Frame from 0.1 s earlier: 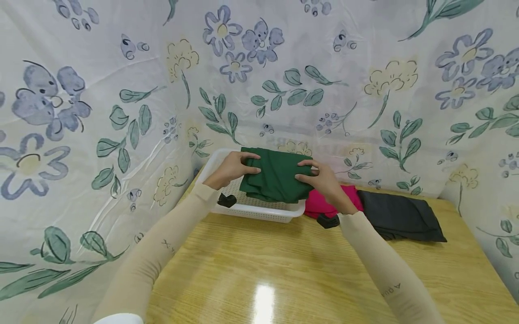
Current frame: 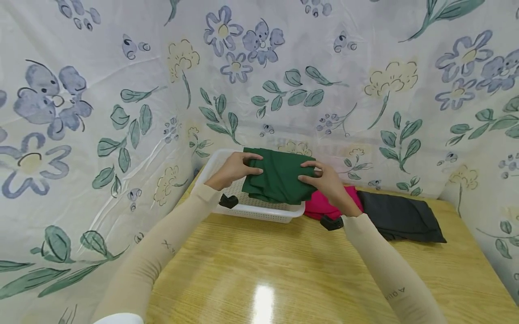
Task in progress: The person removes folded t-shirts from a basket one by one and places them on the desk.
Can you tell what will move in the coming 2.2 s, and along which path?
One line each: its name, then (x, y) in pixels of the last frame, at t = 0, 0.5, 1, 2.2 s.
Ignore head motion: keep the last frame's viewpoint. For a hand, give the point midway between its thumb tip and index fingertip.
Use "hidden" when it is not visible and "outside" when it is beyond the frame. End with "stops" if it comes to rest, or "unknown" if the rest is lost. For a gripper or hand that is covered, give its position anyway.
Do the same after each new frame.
folded dark green t-shirt: (278, 176) (296, 183) (321, 199) (356, 238)
left hand: (249, 165) (265, 171) (288, 185) (320, 224)
right hand: (286, 172) (305, 180) (330, 196) (364, 232)

